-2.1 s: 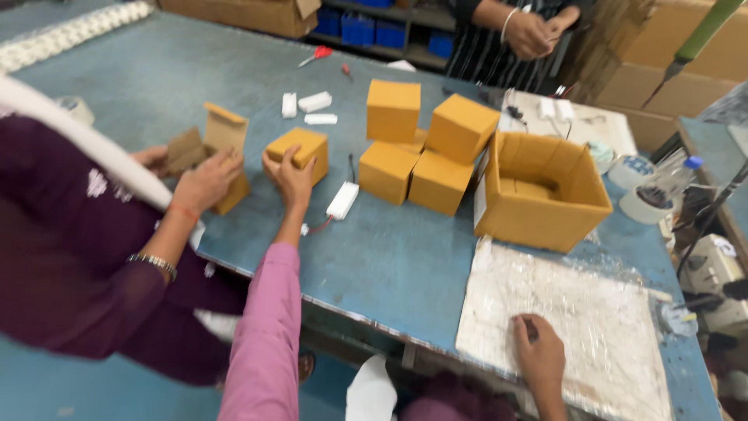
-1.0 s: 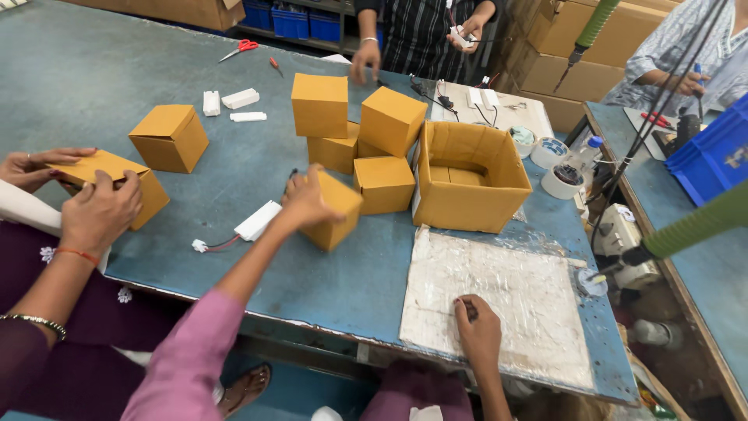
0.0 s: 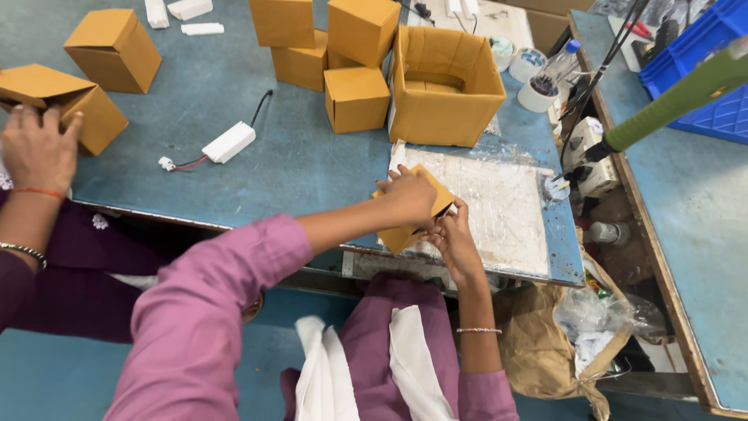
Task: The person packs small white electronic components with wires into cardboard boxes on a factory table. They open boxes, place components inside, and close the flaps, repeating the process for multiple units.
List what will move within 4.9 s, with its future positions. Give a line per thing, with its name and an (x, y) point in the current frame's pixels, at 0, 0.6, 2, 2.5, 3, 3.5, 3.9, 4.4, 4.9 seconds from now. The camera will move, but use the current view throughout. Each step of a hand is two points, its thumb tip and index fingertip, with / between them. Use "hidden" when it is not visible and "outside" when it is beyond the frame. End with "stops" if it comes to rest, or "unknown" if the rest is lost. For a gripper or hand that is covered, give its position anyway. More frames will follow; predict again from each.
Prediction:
small yellow cardboard box: (413, 209) (407, 208) (400, 212) stops
white LED driver with wires: (229, 141) (229, 141) (224, 139) (251, 157) (287, 175) (274, 194) (291, 202) hidden hidden
left hand: (429, 230)/(416, 185) (376, 149)/(367, 112) (253, 123)/(219, 100) (327, 129)/(325, 127) (383, 184)/(380, 169) (354, 176)/(355, 167) (371, 191)/(373, 180) stops
right hand: (442, 215)/(446, 198) (436, 214)/(450, 188) (403, 189)/(397, 193) (406, 188)/(393, 182) (400, 193)/(387, 185) (397, 193)/(385, 189) (390, 200)/(382, 194) stops

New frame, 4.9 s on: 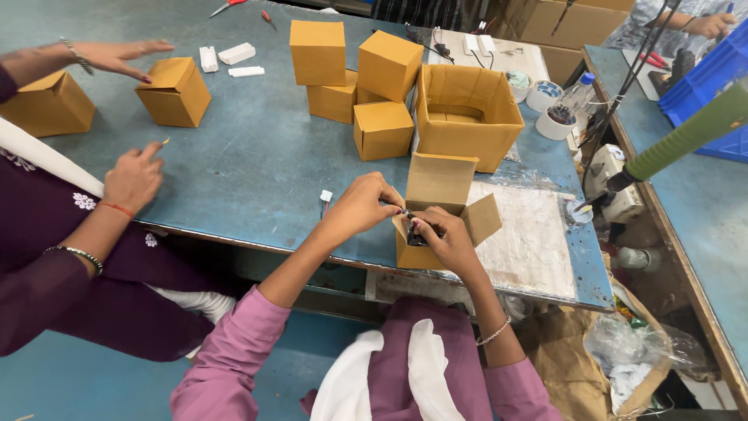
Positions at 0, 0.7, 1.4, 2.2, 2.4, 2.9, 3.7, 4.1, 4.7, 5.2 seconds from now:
white LED driver with wires: hidden (334, 215) (337, 217) (334, 223) (336, 222) (344, 224) (342, 235) (325, 199) (491, 158) (437, 207)
left hand: (398, 212)/(402, 206) (404, 207)/(403, 202) (403, 213)/(399, 208) (402, 217)/(401, 213) (401, 218)/(400, 215) (402, 223)/(401, 218) (353, 251)/(348, 206) (348, 218)/(334, 178) (461, 199)/(438, 151) (428, 244)/(432, 232)
right hand: (415, 223)/(411, 218) (420, 217)/(414, 210) (416, 219)/(412, 210) (416, 224)/(412, 216) (416, 225)/(412, 217) (416, 227)/(415, 220) (449, 219)/(445, 211) (460, 220)/(453, 212) (489, 161)/(482, 149) (443, 217)/(440, 194)

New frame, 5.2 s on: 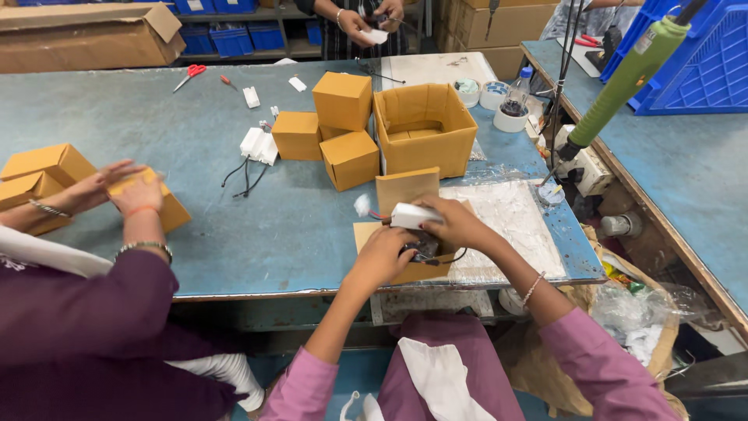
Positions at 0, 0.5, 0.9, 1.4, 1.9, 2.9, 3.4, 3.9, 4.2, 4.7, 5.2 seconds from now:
small yellow cardboard box: (414, 249) (412, 246) (412, 252) (409, 254) (412, 258) (392, 259) (405, 253) (417, 248) (418, 250) (421, 249) (253, 215)
white LED driver with wires: (415, 216) (404, 226) (403, 233) (420, 235) (417, 236) (394, 236) hidden hidden hidden hidden hidden
left hand: (415, 253)/(416, 241) (420, 271)/(413, 258) (405, 248)/(399, 230) (412, 237)/(410, 233) (418, 262)/(415, 239) (394, 265)/(395, 244) (416, 267)/(412, 243) (394, 259)/(390, 244) (397, 269)/(394, 257) (412, 274)/(407, 247) (274, 219)/(251, 206)
right hand: (423, 224)/(415, 204) (419, 230)/(409, 215) (431, 239)/(423, 239) (432, 262)/(432, 257) (435, 261)/(432, 258) (418, 240)/(416, 227) (421, 243)/(433, 204) (440, 258)/(437, 241) (443, 256)/(437, 249) (449, 250)/(436, 245) (441, 240)/(438, 236)

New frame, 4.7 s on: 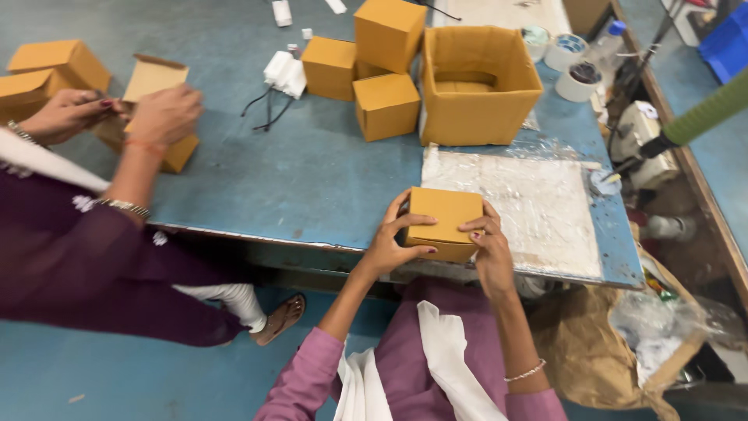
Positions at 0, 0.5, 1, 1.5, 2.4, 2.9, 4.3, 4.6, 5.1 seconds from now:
small yellow cardboard box: (444, 223) (268, 156) (254, 143) stops
small yellow cardboard box: (387, 106) (387, 106) (389, 103) (365, 168) (376, 169) (359, 179) (410, 167) (430, 174) (444, 171)
left hand: (431, 252)/(430, 222) (290, 166)/(266, 148) (397, 113)/(387, 62) (382, 189)/(352, 164) (387, 194)/(356, 170) (368, 196)/(338, 177) (394, 171)/(385, 151) (425, 188)/(408, 161) (425, 157)/(427, 176)
right hand: (477, 234)/(463, 225) (468, 217)/(465, 211) (470, 218)/(468, 214) (473, 213)/(472, 213) (471, 217)/(469, 211) (465, 215)/(463, 210) (441, 194)/(427, 171) (452, 193)/(431, 166) (463, 183)/(455, 161)

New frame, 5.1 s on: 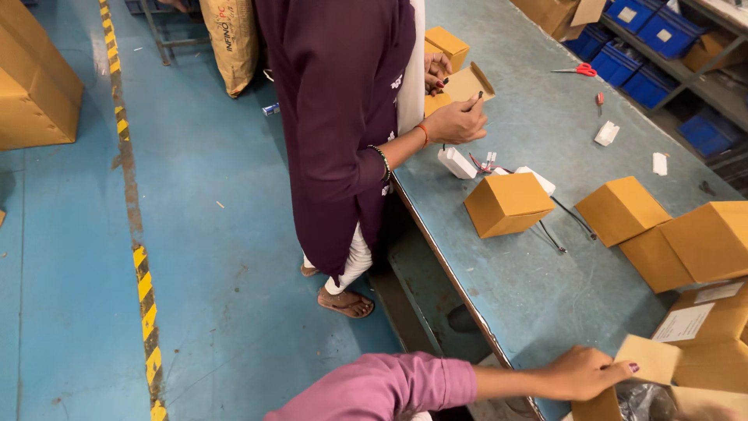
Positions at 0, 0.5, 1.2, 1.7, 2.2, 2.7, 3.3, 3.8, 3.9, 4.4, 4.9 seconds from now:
small yellow cardboard box: (631, 400) outside outside outside outside outside outside outside outside outside outside
white LED driver with wires: (535, 180) (535, 180) (535, 180) (526, 186) (603, 343) (516, 338) (509, 350) (507, 357) (504, 349) (508, 345) (503, 370)
left hand: (634, 372)/(609, 383) (630, 376)/(617, 390) (578, 356)/(593, 347) (603, 235)/(615, 231) (677, 349)/(685, 347) outside outside outside outside outside (504, 383)/(529, 368)
right hand: outside/(648, 402) outside outside outside outside outside outside outside outside outside (470, 405)/(462, 390)

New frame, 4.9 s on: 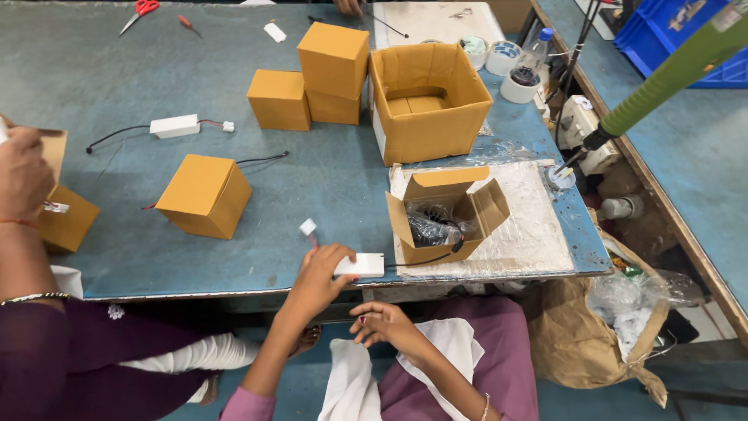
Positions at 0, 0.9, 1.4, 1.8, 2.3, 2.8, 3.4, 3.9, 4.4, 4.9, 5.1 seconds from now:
small yellow cardboard box: (441, 227) (441, 227) (441, 227) (441, 227) (440, 226) (443, 229) (439, 230) (440, 231) (435, 232) (435, 240) (437, 242)
white LED driver with wires: (360, 265) (430, 322) (459, 333) (499, 326) (556, 221) (486, 202) (466, 187) (438, 207) (426, 216) (430, 220) (431, 221)
left hand: (356, 283)/(354, 256) (416, 341)/(413, 316) (463, 357)/(455, 334) (483, 325)/(478, 346) (440, 214)/(450, 198) (435, 220)/(443, 203) (438, 214)/(450, 190) (438, 236)/(437, 231) (436, 243)/(442, 232) (403, 219)/(396, 198) (404, 216)/(404, 200)
right hand: (364, 317)/(353, 316) (444, 327)/(419, 326) (488, 359)/(495, 339) (511, 325)/(505, 312) (580, 226)/(528, 196) (486, 212)/(479, 193) (476, 188)/(462, 177) (446, 212)/(436, 192) (441, 223)/(434, 210) (460, 214)/(450, 211) (469, 230)/(458, 220)

